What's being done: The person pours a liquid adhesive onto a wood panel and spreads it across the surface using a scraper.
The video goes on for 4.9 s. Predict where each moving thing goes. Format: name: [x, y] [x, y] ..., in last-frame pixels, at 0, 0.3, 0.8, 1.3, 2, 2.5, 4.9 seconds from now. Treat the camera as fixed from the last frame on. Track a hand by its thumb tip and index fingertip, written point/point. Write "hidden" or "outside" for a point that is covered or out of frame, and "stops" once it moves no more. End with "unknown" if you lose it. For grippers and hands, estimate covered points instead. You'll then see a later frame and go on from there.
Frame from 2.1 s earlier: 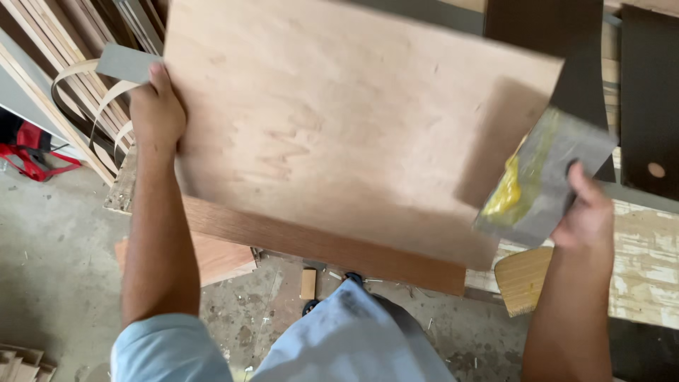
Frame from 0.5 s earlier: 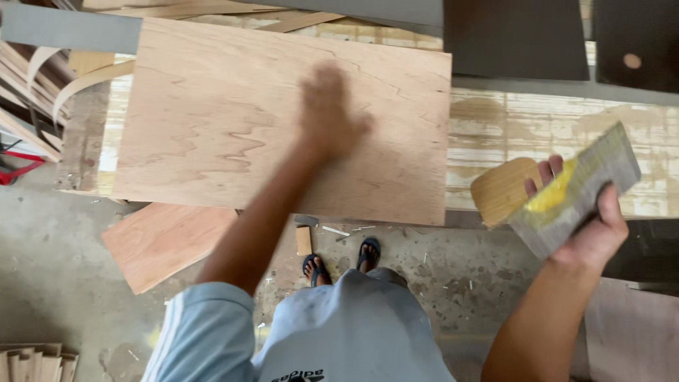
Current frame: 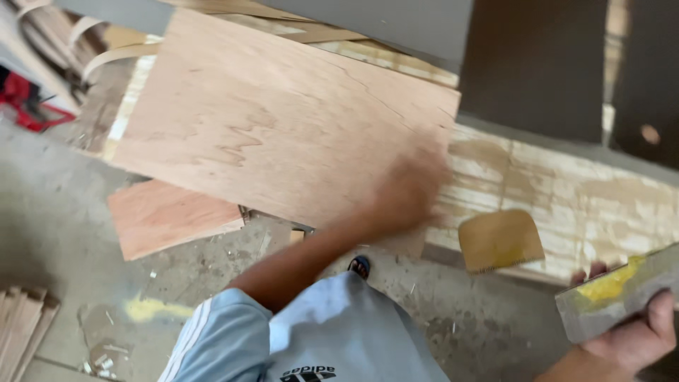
grey glue scraper: [621, 292] [573, 235] [462, 195] [471, 179] [376, 246] [399, 213] [472, 289]
left hand: [453, 222]/[450, 168] [159, 103]/[151, 120] [136, 135]/[132, 133] [131, 124]/[130, 132] [292, 219]/[299, 176] [291, 215]/[298, 173] [338, 48]/[369, 39]
right hand: [676, 291]/[645, 255] [627, 218]/[615, 193] [482, 188]/[477, 179] [492, 176]/[488, 166] [376, 272]/[354, 240] [417, 254]/[396, 208] [468, 307]/[506, 291]

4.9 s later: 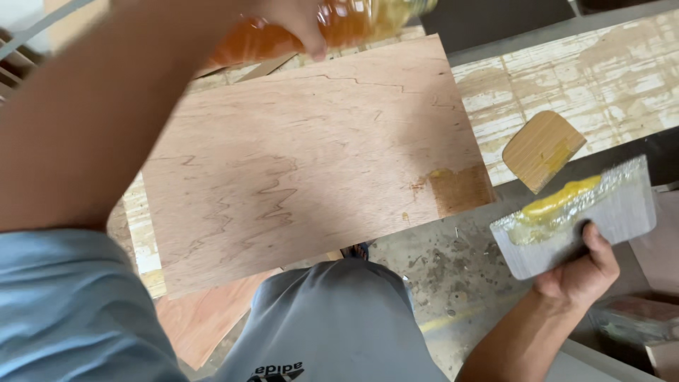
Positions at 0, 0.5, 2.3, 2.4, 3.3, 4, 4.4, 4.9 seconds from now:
grey glue scraper: [575, 218] [587, 271] [368, 153] [415, 165] [522, 215] [462, 95] [419, 68] [439, 57]
plastic bottle of amber adhesive: [308, 27] [312, 5] hidden hidden hidden [98, 52] stops
left hand: [328, 73]/[350, 48] [418, 20]/[413, 19] unknown
right hand: [589, 237]/[606, 202] [605, 286]/[609, 273] [364, 151]/[365, 138] [415, 161]/[416, 151] [536, 196]/[544, 242] [473, 112]/[469, 96] [437, 94]/[402, 72] [455, 91]/[418, 60]

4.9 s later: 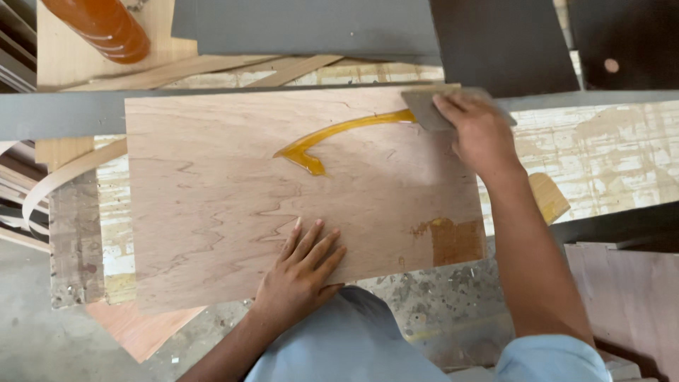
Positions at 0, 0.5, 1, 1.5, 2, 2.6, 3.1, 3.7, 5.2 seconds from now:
grey glue scraper: [456, 109] [458, 117] [472, 224] [466, 243] [406, 111] [416, 118] [425, 314] [366, 117] [351, 256]
left hand: [343, 290]/[343, 257] [341, 291]/[342, 257] [342, 289]/[343, 256] [339, 291]/[342, 256] [341, 290]/[342, 256] [339, 290]/[341, 257] [339, 294]/[335, 250] [155, 239]/[128, 218] [160, 235]/[135, 213]
right hand: [464, 144]/[435, 107] [471, 144]/[438, 110] [496, 248]/[457, 219] [467, 270]/[454, 229] [406, 138]/[386, 107] [433, 136]/[395, 112] [457, 335]/[413, 304] [371, 143]/[345, 111] [378, 284]/[332, 243]

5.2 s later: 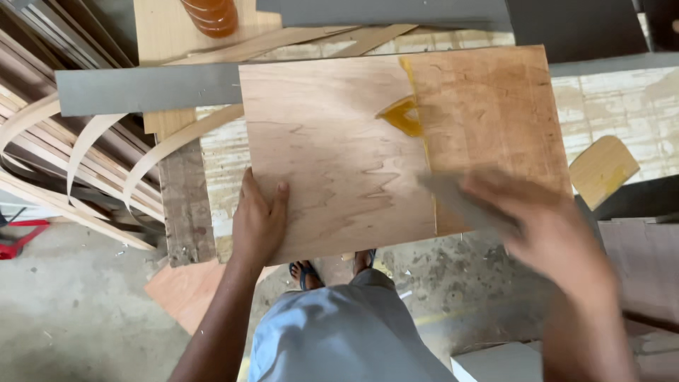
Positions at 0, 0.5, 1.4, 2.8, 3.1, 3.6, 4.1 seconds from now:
grey glue scraper: [477, 204] [416, 82] [439, 235] [396, 283] [355, 105] [342, 76] [346, 171]
right hand: [500, 231]/[466, 189] [399, 115]/[392, 81] [461, 257]/[417, 225] [431, 296]/[392, 274] [364, 135]/[334, 107] [352, 108]/[327, 89] [377, 188]/[351, 178]

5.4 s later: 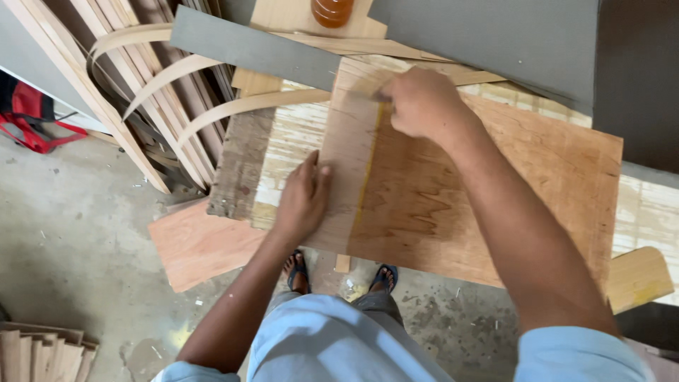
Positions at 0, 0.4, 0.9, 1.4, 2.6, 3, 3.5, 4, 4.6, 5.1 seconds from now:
grey glue scraper: [387, 93] [554, 137] [664, 168] [432, 166] [635, 217] outside [412, 202] [376, 277] [419, 223] [578, 280]
left hand: [327, 175]/[316, 158] [319, 188]/[315, 211] [309, 191]/[302, 223] [296, 183]/[296, 213] [274, 187]/[285, 220] [283, 181]/[283, 206] [311, 185]/[315, 208] [316, 185]/[308, 183] [312, 182]/[307, 200] [287, 182]/[283, 219]
right hand: [411, 114]/[392, 114] [587, 159]/[534, 161] outside/[652, 175] [450, 183]/[421, 174] [677, 238]/[616, 238] outside/[672, 214] [433, 220]/[431, 218] [391, 283]/[409, 290] [459, 244]/[438, 249] [610, 309]/[559, 303]

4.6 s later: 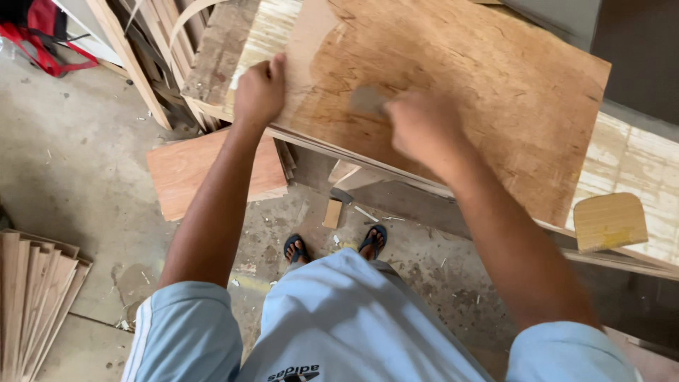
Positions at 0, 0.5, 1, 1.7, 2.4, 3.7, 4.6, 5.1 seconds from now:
grey glue scraper: [382, 103] [543, 191] [624, 242] [480, 20] outside outside [364, 10] [351, 2]
left hand: [282, 58]/[280, 88] [261, 64]/[253, 99] [262, 66]/[254, 100] [281, 64]/[287, 68] [277, 74]/[286, 63] [255, 85]/[259, 53] [261, 135]/[267, 86] [269, 133]/[273, 96]
right hand: [419, 127]/[400, 135] [570, 220]/[520, 213] [667, 256]/[627, 238] [482, 32]/[491, 30] [421, 6]/[426, 12] [342, 16]/[350, 18] [386, 37]/[380, 21] outside/[351, 16]

